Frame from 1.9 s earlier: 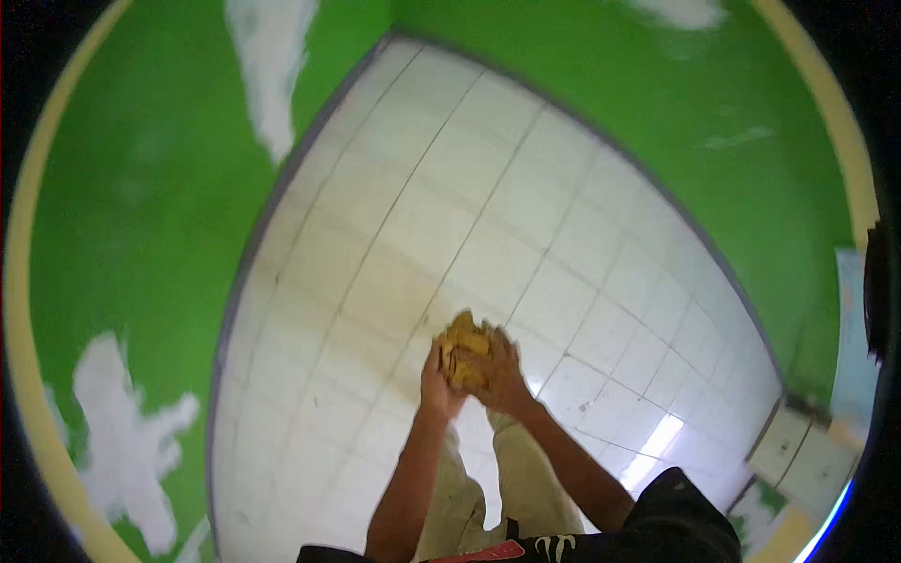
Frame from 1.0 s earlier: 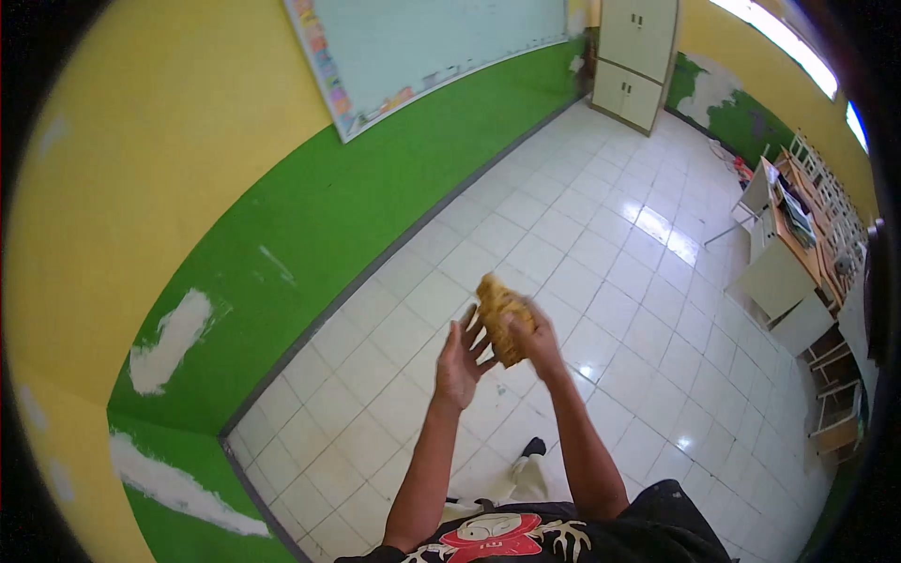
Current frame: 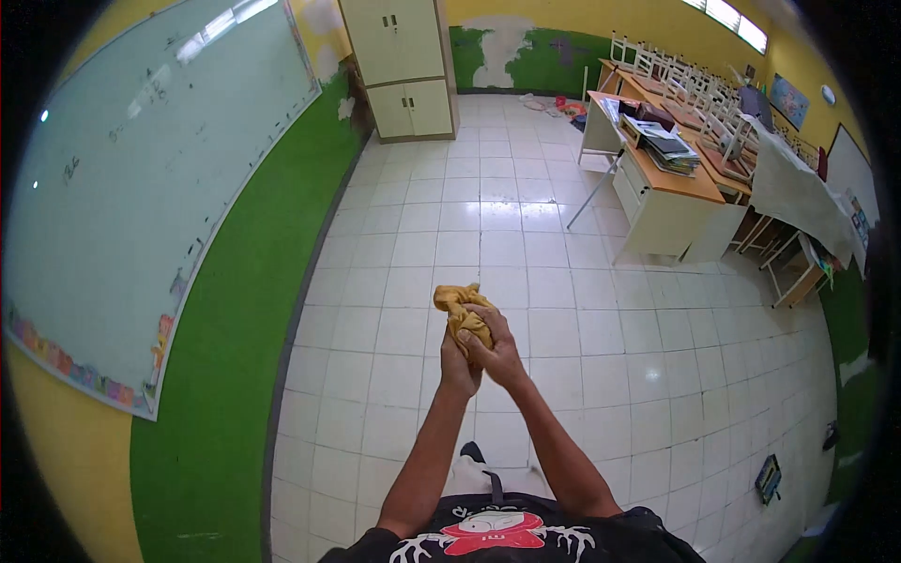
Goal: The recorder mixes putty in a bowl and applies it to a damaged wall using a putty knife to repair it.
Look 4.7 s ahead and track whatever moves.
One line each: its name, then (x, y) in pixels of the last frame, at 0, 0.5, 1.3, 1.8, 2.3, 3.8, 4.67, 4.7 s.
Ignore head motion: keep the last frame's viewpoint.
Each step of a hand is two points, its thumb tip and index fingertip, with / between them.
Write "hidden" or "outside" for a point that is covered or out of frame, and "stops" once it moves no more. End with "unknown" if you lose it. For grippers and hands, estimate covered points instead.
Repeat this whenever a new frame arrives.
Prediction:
yellow cloth rag: (465, 312) (485, 186) (468, 115) (477, 85) (486, 72) (495, 80) (492, 96) (493, 97)
left hand: (451, 319)/(470, 308) (466, 194)/(483, 194) (463, 112)/(469, 116) (468, 84)/(476, 86) (478, 68)/(480, 71) (483, 72)/(483, 75) (477, 86)/(478, 89) (478, 88)/(479, 90)
right hand: (463, 336)/(469, 307) (483, 186)/(491, 176) (472, 114)/(471, 114) (486, 77)/(486, 78) (493, 66)/(492, 69) (510, 86)/(510, 87) (514, 105)/(514, 107) (515, 106)/(515, 107)

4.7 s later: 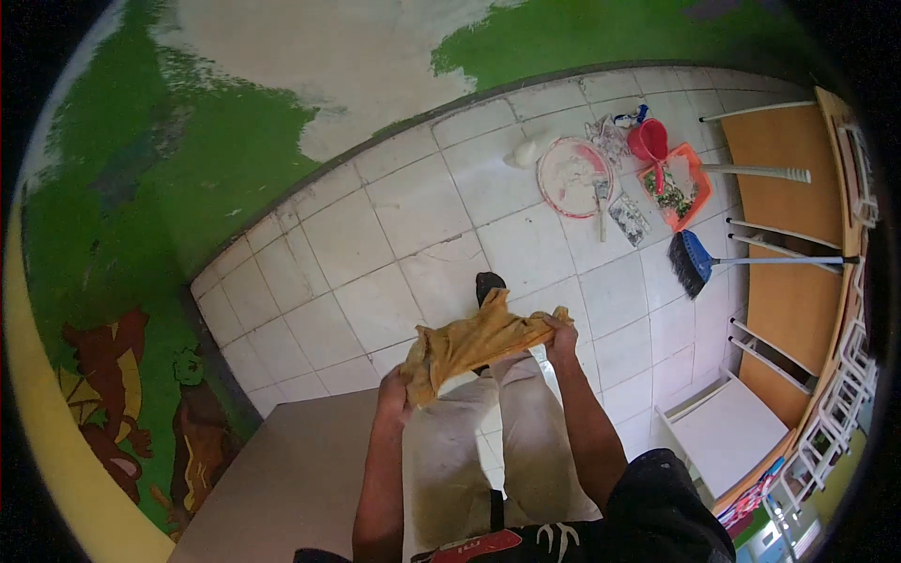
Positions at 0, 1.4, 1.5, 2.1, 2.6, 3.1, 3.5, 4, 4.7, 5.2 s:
yellow cloth rag: (476, 345) (466, 194) (466, 198) (540, 253) (552, 266) (543, 264) (529, 279) (542, 253) (560, 273) (560, 273)
left hand: (409, 369)/(415, 361) (455, 195)/(439, 181) (460, 202)/(442, 186) (534, 266)/(543, 249) (525, 285)/(532, 272) (523, 267)/(525, 258) (529, 268)/(534, 263) (532, 227)/(546, 229) (466, 181)/(480, 179) (515, 172)/(512, 166)
right hand: (548, 317)/(549, 313) (453, 182)/(451, 162) (458, 196)/(456, 178) (551, 275)/(564, 263) (546, 250)/(560, 236) (548, 263)/(551, 247) (542, 277)/(542, 267) (546, 241)/(552, 239) (597, 232)/(610, 225) (583, 221)/(591, 220)

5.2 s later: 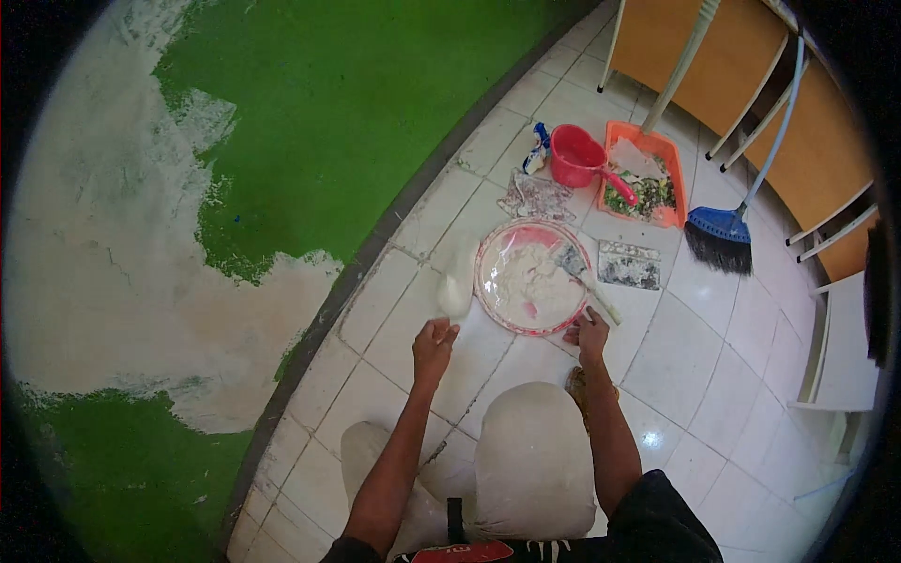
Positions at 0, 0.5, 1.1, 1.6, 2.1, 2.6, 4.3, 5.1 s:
shallow pink bowl of putty: (532, 277) (534, 278) (515, 290) (512, 313) (466, 371) stops
clear plastic bag of white powder: (455, 287) (455, 287) (432, 299) (458, 360) (492, 399) (500, 401) (532, 389) (519, 402)
putty knife with pale handle: (587, 283) (587, 283) (569, 307) (567, 324) (518, 338) stops
left hand: (454, 328)/(448, 323) (466, 279)/(444, 266) (415, 305)/(414, 303) (426, 366)/(422, 372) (477, 381)/(479, 387) (484, 379)/(490, 387) (519, 387)/(519, 383) (490, 382)/(510, 383)
right hand: (577, 316)/(585, 306) (573, 320)/(585, 305) (545, 340)/(564, 332) (539, 352)/(562, 344) (528, 373)/(534, 354) (510, 363)/(516, 364) (516, 360)/(532, 364) (494, 362)/(508, 360)

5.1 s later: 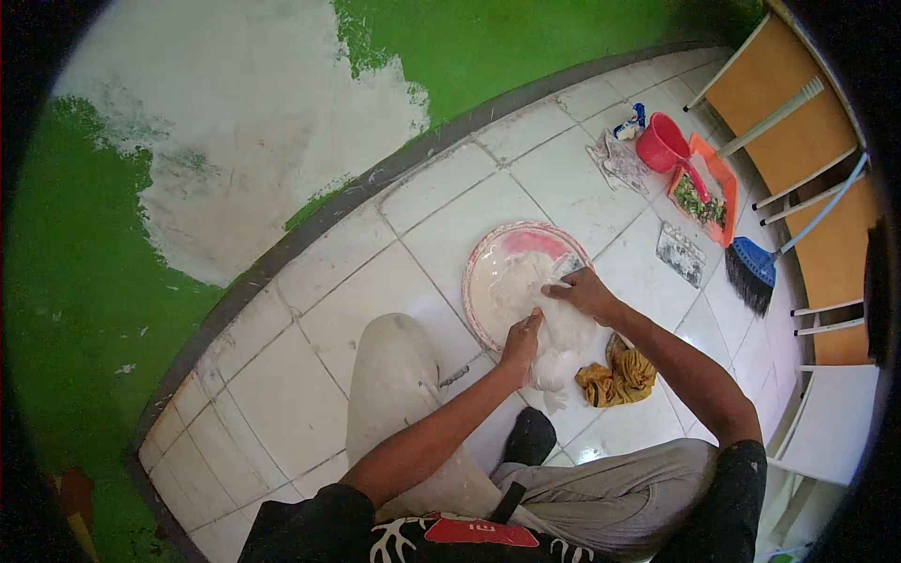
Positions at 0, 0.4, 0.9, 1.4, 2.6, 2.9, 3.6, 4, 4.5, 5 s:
clear plastic bag of white powder: (562, 342) (566, 330) (566, 353) (572, 332) (582, 375) (587, 377) (573, 344) (564, 356) (571, 345) (555, 322)
left hand: (540, 309)/(556, 319) (543, 305)/(557, 312) (543, 332)/(552, 333) (557, 304)/(564, 305) (573, 359)/(568, 348) (581, 362)/(578, 351) (576, 346)/(565, 330) (547, 341)/(544, 334) (554, 336)/(552, 330) (543, 314)/(537, 308)
right hand: (550, 288)/(559, 295) (546, 265)/(555, 276) (546, 300)/(559, 308) (574, 267)/(580, 282) (554, 337)/(559, 327) (568, 338)/(571, 327) (558, 298)/(563, 302) (534, 314)/(547, 301) (550, 296)/(558, 300) (541, 271)/(547, 278)

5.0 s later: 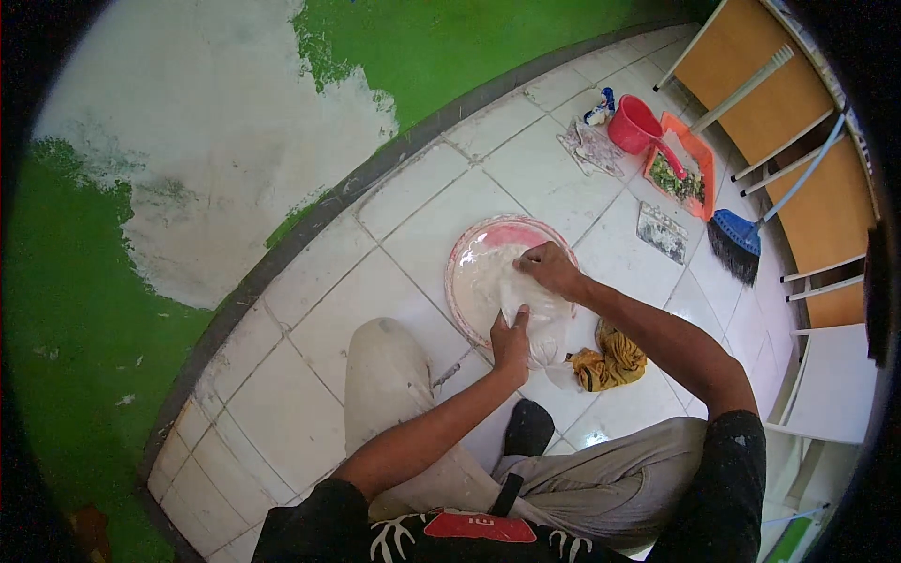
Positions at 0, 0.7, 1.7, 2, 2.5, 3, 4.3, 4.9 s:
shallow pink bowl of putty: (507, 280) (507, 280) (507, 280) (507, 280) (506, 285) (508, 286) (543, 288) (545, 287)
clear plastic bag of white powder: (538, 312) (549, 289) (548, 196) (529, 192) stops
putty knife with pale handle: (547, 263) (547, 263) (547, 263) (638, 262) (636, 254) (597, 241) (616, 246) (601, 245)
left hand: (523, 305)/(518, 300) (540, 290)/(536, 284) (535, 188)/(531, 168) (493, 214)/(478, 191) (451, 254)/(445, 249) (444, 254)/(448, 247) (487, 257)/(487, 252) (489, 256)/(489, 253)
right hand: (518, 264)/(525, 270) (582, 259)/(576, 255) (582, 231)/(589, 220) (586, 308)/(585, 280) (604, 308)/(596, 294) (580, 307)/(572, 294) (574, 289)/(563, 279) (557, 270)/(558, 271)

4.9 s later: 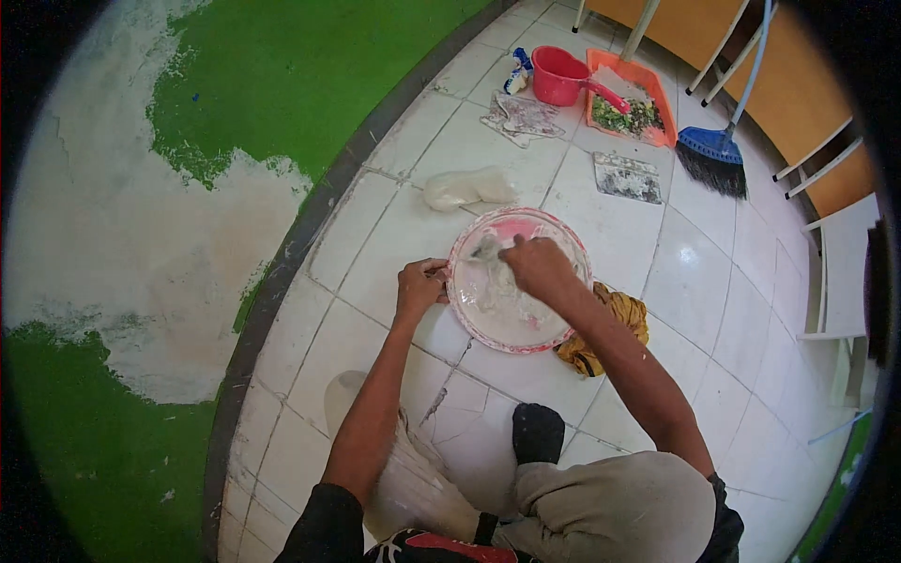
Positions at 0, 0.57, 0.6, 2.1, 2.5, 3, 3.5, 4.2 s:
putty knife with pale handle: (496, 251) (544, 260) (545, 264) (576, 254) (601, 262) (573, 297) (529, 283) (548, 295)
right hand: (518, 262)/(520, 261) (571, 272)/(554, 269) (572, 274)/(555, 271) (592, 252)/(591, 243) (617, 256)/(622, 256) (589, 290)/(585, 292) (557, 305)/(537, 287) (573, 313)/(556, 303)

